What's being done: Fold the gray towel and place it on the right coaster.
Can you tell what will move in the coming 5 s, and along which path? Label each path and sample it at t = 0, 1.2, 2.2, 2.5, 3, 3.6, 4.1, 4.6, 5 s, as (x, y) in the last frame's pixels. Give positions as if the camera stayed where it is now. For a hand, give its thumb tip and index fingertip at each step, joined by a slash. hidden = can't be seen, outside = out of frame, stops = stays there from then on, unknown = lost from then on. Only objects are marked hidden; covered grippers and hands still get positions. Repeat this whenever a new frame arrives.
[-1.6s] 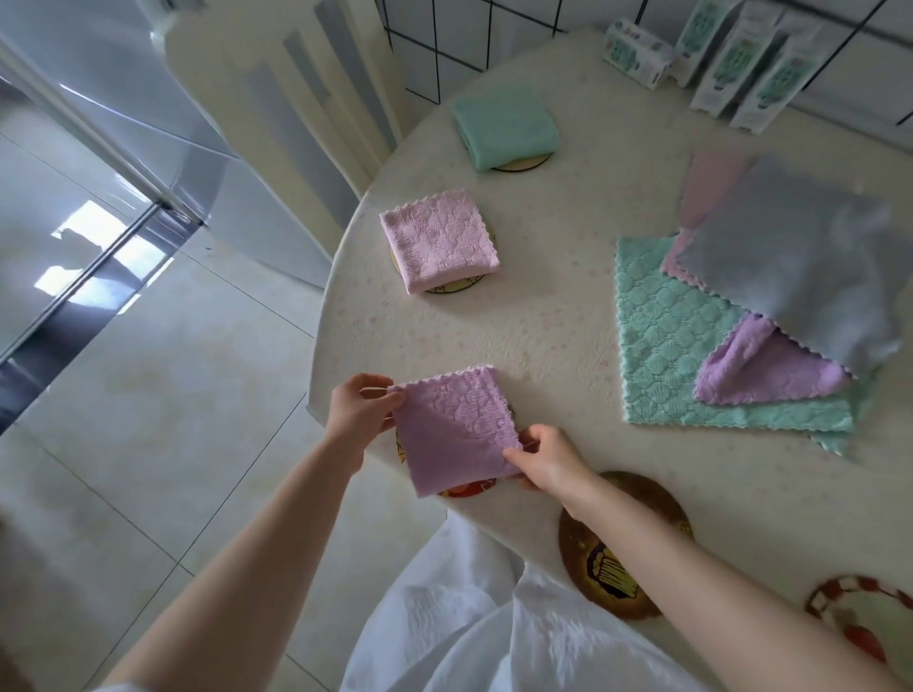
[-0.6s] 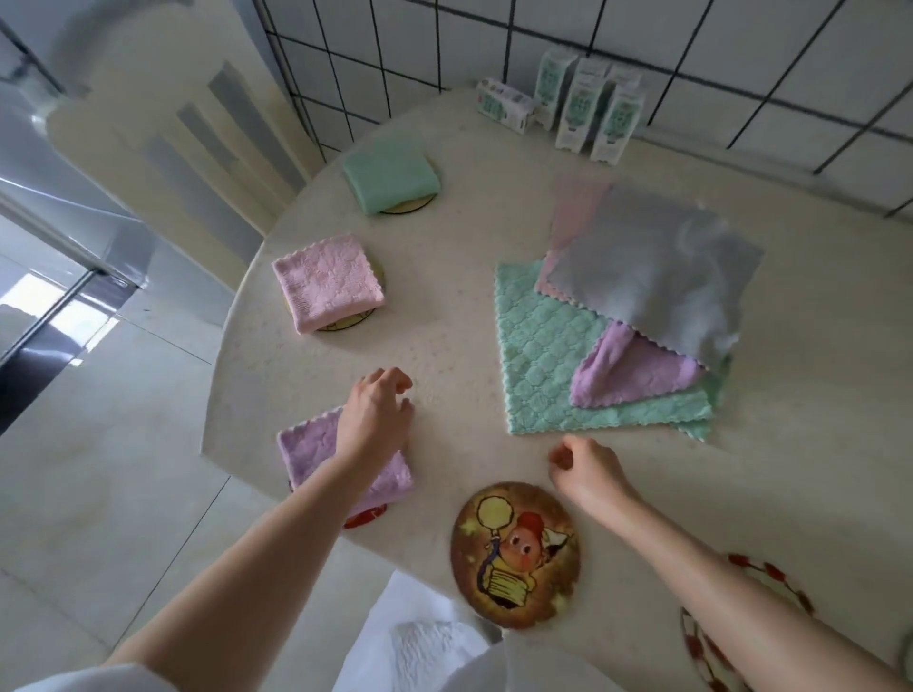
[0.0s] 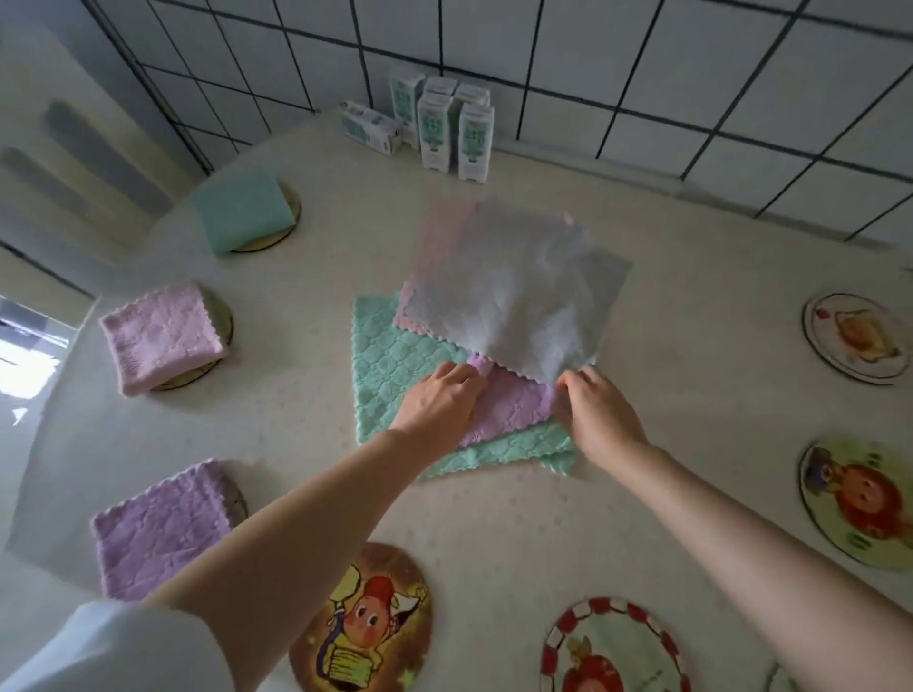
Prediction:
gray and purple two-sided towel: (519, 290) (555, 215) (489, 591) (485, 672) (493, 615) (495, 578) (495, 574) (497, 583) (497, 584)
left hand: (481, 394)/(481, 387) (438, 166)/(460, 153) outside/(354, 673) outside (372, 606)/(381, 610) (396, 528)/(398, 524) (392, 510)/(390, 517) outside/(498, 647) outside/(411, 622)
right hand: (564, 404)/(562, 397) (708, 198)/(680, 192) outside outside (628, 675)/(629, 661) (614, 575)/(617, 576) (621, 563)/(629, 571) outside/(526, 650) outside

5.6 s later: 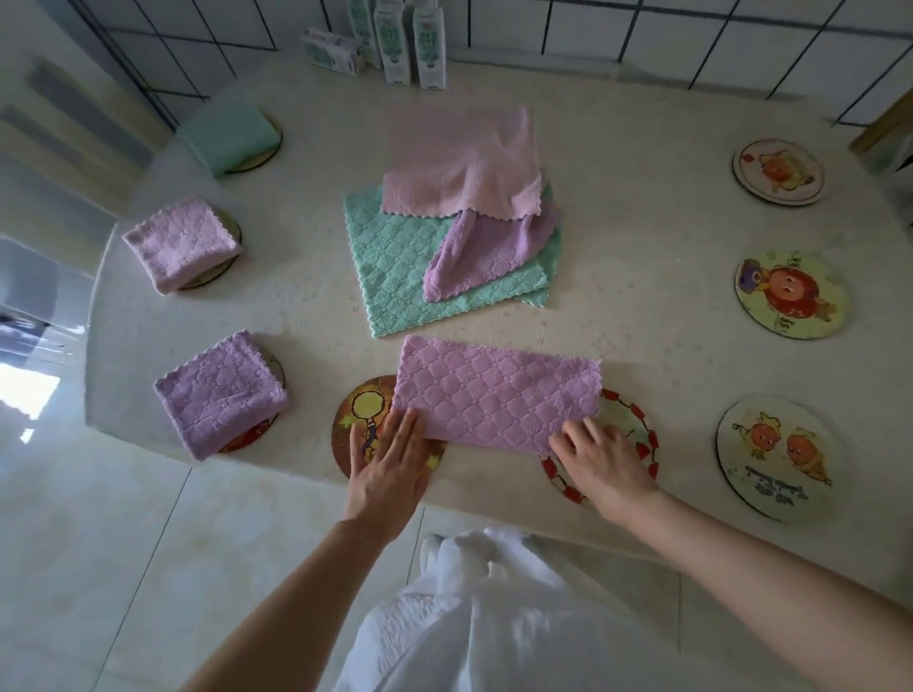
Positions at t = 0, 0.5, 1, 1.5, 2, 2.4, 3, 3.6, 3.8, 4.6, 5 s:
gray and purple two-sided towel: (496, 395) (502, 401) (509, 443) (480, 420) (468, 418) (467, 414) (460, 407) (468, 419) (470, 422) (389, 435) (391, 427)
left hand: (430, 459)/(413, 431) (556, 468)/(541, 422) (551, 507)/(545, 470) (469, 449)/(479, 445) (448, 437)/(461, 443) (405, 430)/(408, 437) (483, 453)/(462, 415) (408, 428)/(401, 426) (417, 432)/(409, 437) (326, 431)/(320, 423) (322, 400)/(319, 384)
right hand: (624, 495)/(579, 456) (593, 458)/(572, 463) (586, 430)/(541, 438) (531, 410)/(533, 411) (483, 386)/(517, 380) (469, 362)/(471, 364) (487, 398)/(488, 369) (511, 401)/(524, 384) (508, 411)/(524, 386) (441, 436)/(451, 428) (473, 411)/(474, 413)

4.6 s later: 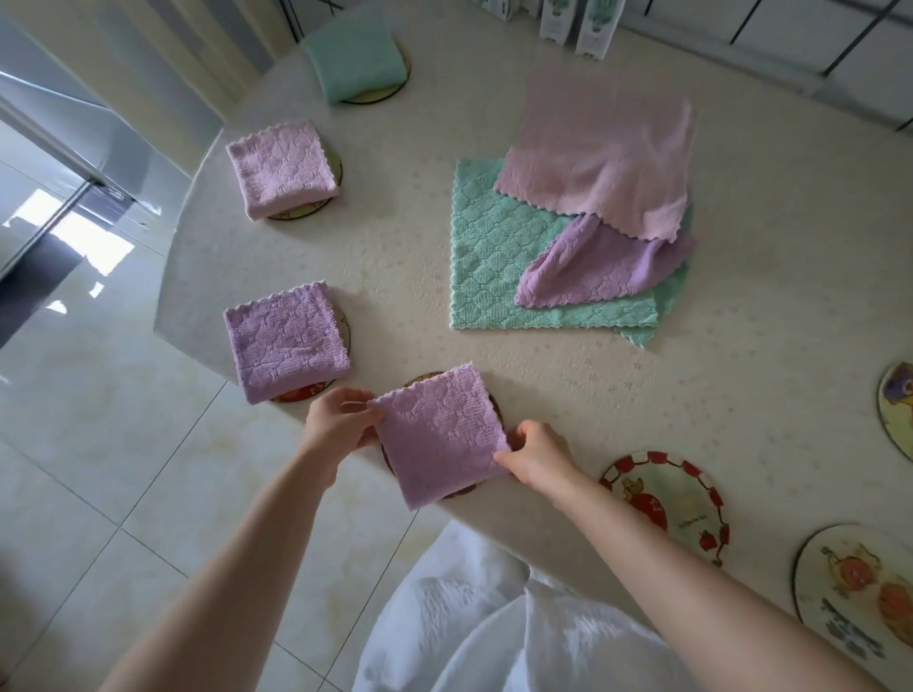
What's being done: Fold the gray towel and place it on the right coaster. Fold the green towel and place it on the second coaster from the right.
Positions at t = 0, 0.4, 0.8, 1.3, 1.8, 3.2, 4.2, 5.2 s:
pink and green two-sided towel: (602, 150) (602, 150) (602, 150) (601, 156) (615, 135) (679, 467) (662, 469) (671, 467)
left hand: (381, 414)/(377, 404) (384, 380)/(385, 362) (511, 262)/(516, 251) (620, 234)/(626, 211) (544, 154)/(561, 146) (569, 538)/(606, 515) (576, 437)/(581, 440) (567, 445)/(564, 434)
right hand: (495, 455)/(507, 450) (536, 440)/(536, 441) (647, 281)/(642, 279) (669, 226)/(666, 230) (730, 113)/(726, 117) (870, 614)/(846, 584) (812, 467)/(803, 472) (832, 478)/(830, 454)

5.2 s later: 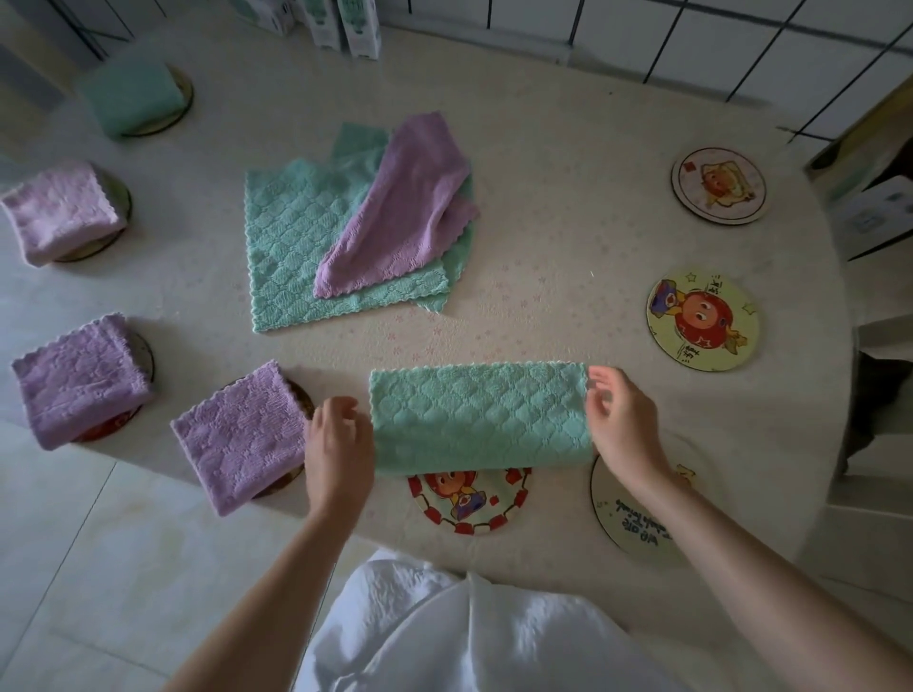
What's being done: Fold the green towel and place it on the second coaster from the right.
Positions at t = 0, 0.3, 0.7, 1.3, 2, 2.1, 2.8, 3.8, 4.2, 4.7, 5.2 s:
pink and green two-sided towel: (481, 417) (479, 416) (480, 417) (479, 416) (486, 439) (484, 453) (460, 450) (447, 438) stops
left hand: (356, 418)/(357, 408) (494, 503)/(491, 446) (434, 511)/(424, 454) (425, 515)/(411, 459) (525, 518)/(519, 450) (533, 530)/(528, 467) (486, 517)/(493, 484) (379, 436)/(376, 442) (377, 439)/(368, 421) (408, 455)/(401, 427) (386, 445)/(382, 434)
right hand: (591, 392)/(592, 371) (521, 477)/(494, 432) (602, 497)/(550, 452) (574, 489)/(541, 437) (576, 517)/(552, 496) (571, 556)/(548, 533) (585, 473)/(503, 464) (462, 391)/(480, 401) (460, 388)/(486, 388) (477, 447)/(507, 407) (492, 437)/(504, 436)

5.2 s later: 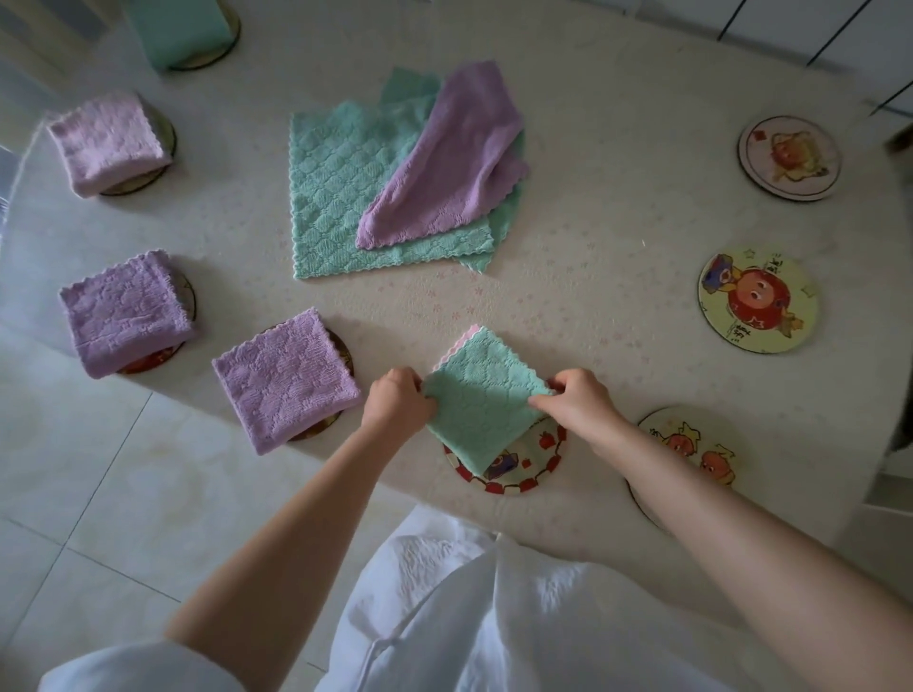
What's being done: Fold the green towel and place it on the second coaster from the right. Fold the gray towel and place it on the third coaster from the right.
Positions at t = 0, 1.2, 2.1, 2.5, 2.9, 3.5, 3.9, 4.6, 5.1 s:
pink and green two-sided towel: (485, 399) (499, 427) stops
purple and gray two-sided towel: (451, 160) (451, 160) (448, 145) (464, 141) outside (656, 281) (660, 342) (639, 309) (631, 310)
left hand: (422, 400)/(418, 390) (395, 312)/(408, 300) (444, 221)/(441, 203) (377, 165)/(379, 167) outside (560, 359)/(589, 344) (582, 432)/(602, 419) (560, 294)/(567, 291) (557, 289)/(549, 265)
right hand: (530, 400)/(542, 401) (569, 330)/(570, 328) (486, 151)/(486, 156) (530, 126)/(520, 116) outside (812, 329)/(782, 319) (801, 408)/(779, 397) (746, 248)/(738, 248) (720, 244)/(726, 238)

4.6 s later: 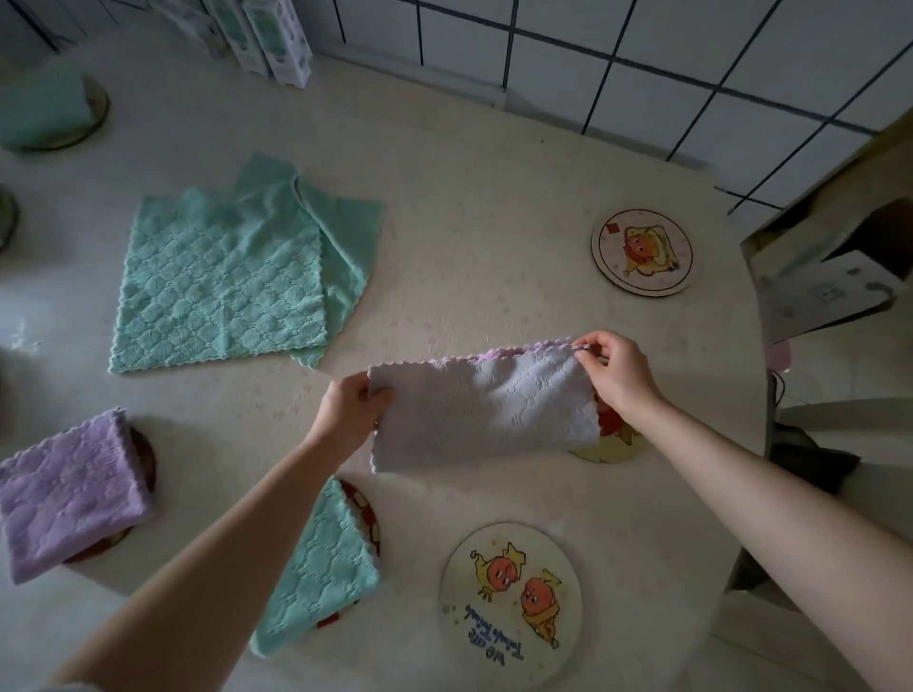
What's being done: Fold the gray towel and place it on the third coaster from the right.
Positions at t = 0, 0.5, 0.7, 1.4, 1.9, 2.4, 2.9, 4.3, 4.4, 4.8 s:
purple and gray two-sided towel: (485, 407) (482, 402) (481, 402) (462, 387) (468, 394) (466, 386) (464, 445) (457, 445) (455, 444) (447, 446)
left hand: (385, 396)/(391, 393) (388, 388)/(384, 361) (388, 390)/(382, 381) (479, 478)/(475, 422) (424, 493)/(389, 437) (416, 464)/(366, 413) (499, 526)/(503, 493) (401, 423)/(399, 434) (394, 426)/(394, 437) (399, 430)/(381, 409)
right hand: (580, 350)/(576, 348) (560, 342)/(567, 337) (559, 343)/(571, 345) (530, 415)/(521, 375) (577, 464)/(551, 428) (579, 445)/(556, 432) (509, 533)/(500, 517) (486, 396)/(493, 391) (485, 390)/(494, 387) (483, 396)/(496, 383)

